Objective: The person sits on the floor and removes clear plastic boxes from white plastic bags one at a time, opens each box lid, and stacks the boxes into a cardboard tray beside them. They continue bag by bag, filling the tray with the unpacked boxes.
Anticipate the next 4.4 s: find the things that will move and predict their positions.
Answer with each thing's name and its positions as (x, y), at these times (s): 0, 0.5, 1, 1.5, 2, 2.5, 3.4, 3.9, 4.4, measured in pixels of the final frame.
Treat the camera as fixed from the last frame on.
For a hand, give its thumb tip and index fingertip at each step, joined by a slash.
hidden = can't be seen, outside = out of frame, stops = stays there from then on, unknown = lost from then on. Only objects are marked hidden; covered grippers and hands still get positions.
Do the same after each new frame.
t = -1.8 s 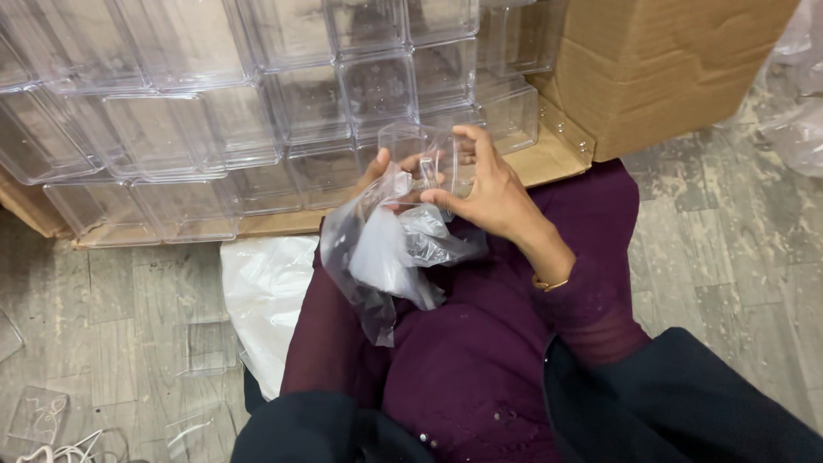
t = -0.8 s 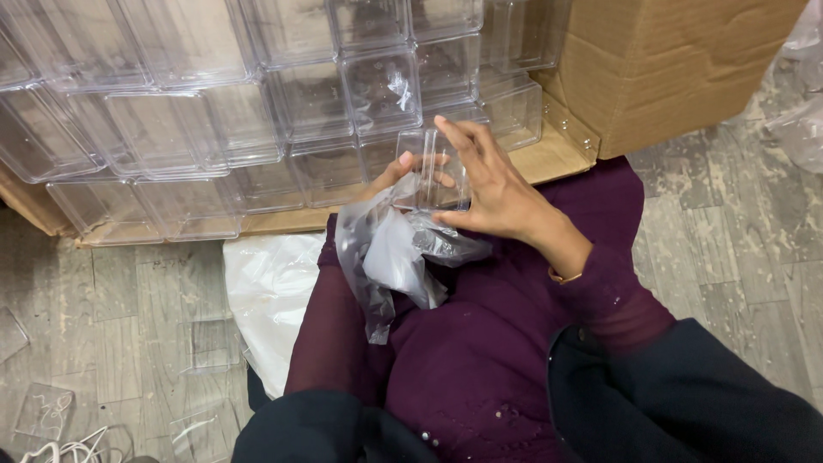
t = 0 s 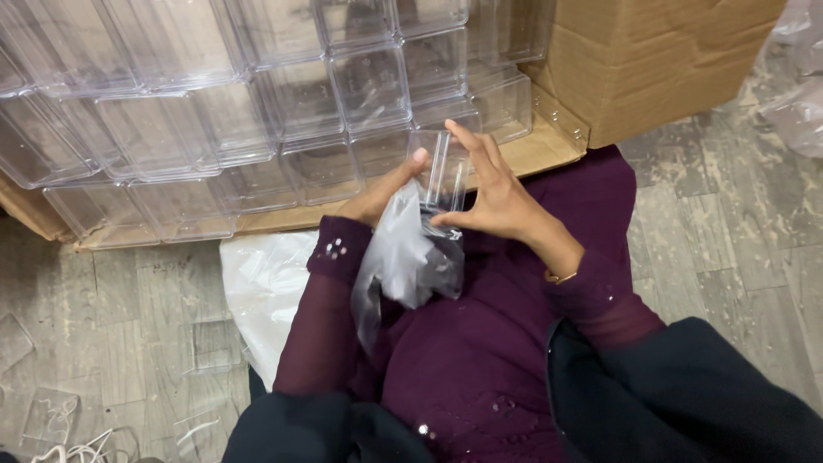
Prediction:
clear plastic box: (440, 171) (441, 168) (472, 132) hidden hidden hidden (459, 177) (670, 163) (673, 155)
bunch of white plastic bags: (411, 253) (414, 259) (385, 228) (427, 239) (429, 230) (413, 254) (417, 246) (419, 198) (433, 205)
translucent plastic bag: hidden hidden hidden (426, 223) (434, 219) (452, 225) (468, 193) (671, 155) (693, 130)
left hand: (423, 151)/(439, 166) (450, 204)/(458, 145) (390, 131)/(372, 105) (413, 134)/(413, 146) (420, 153)/(425, 159) (420, 151)/(412, 167) (417, 144)/(416, 143) (410, 114)/(417, 107) (417, 132)/(425, 125)
right hand: (433, 224)/(450, 121) (453, 211)/(464, 111) (441, 159)/(496, 101) (435, 170)/(433, 133) (449, 159)/(449, 153) (541, 138)/(529, 152) (491, 143)/(471, 153) (723, 164)/(699, 155) (663, 144)/(710, 126)

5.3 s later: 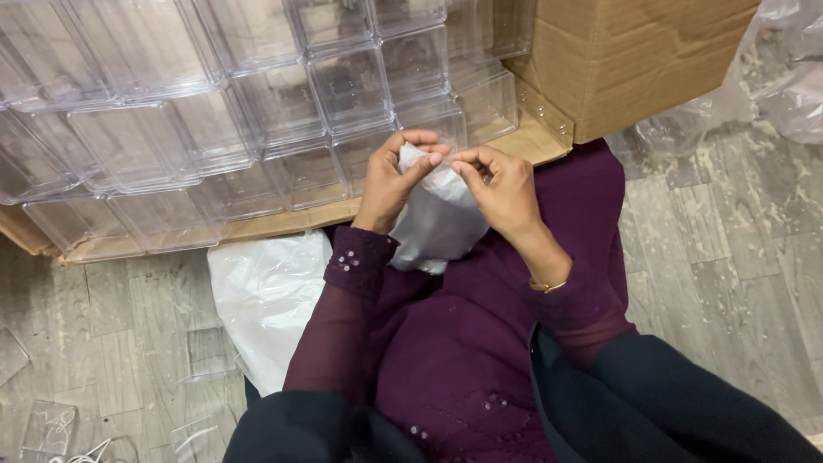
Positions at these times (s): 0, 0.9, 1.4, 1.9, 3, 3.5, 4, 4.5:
clear plastic box: hidden hidden hidden (442, 156) (650, 164) (690, 132) (755, 82) (755, 82)
bunch of white plastic bags: (435, 216) (435, 220) (429, 232) (429, 226) (465, 223) (462, 216) (458, 223) (430, 219)
translucent plastic bag: (440, 206) (444, 216) (446, 224) (451, 190) (646, 166) (758, 74) stops
left hand: (437, 159)/(432, 146) (432, 162)/(432, 138) (398, 142)/(409, 158) (389, 141)/(392, 126) (470, 162)/(467, 135) (464, 159)/(472, 158) (459, 166)/(460, 166) (445, 135)/(435, 149)
right hand: (456, 163)/(456, 157) (464, 155)/(462, 150) (483, 144)/(475, 167) (479, 125)/(452, 100) (708, 161)/(681, 155) (763, 94)/(759, 83) (483, 179)/(480, 173) (544, 127)/(533, 150)

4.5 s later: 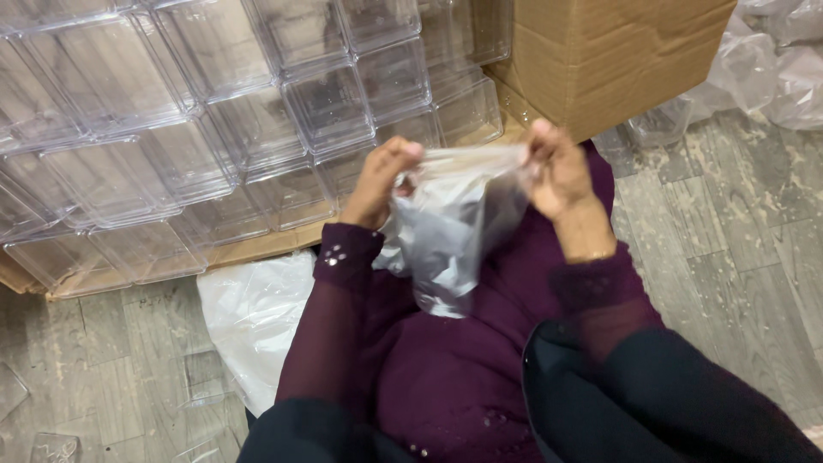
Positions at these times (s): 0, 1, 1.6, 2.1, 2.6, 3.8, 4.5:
clear plastic box: (469, 113) (482, 137) (492, 183) (494, 212) (501, 246) hidden hidden
bunch of white plastic bags: (424, 225) (452, 221) (470, 222) (450, 247) hidden (434, 184) (429, 168)
translucent plastic bag: (457, 221) (487, 189) (493, 209) (491, 229) (480, 261) hidden hidden
left hand: (434, 140)/(425, 155) (439, 133)/(436, 138) (435, 148)/(446, 134) (454, 170)/(455, 165) (469, 159)/(467, 152) (278, 352)/(265, 355) outside
right hand: (533, 126)/(523, 150) (520, 126)/(512, 97) (542, 173)/(534, 123) (511, 186)/(518, 172) (540, 189)/(507, 193) (427, 224)/(415, 207) (424, 205)/(414, 192)

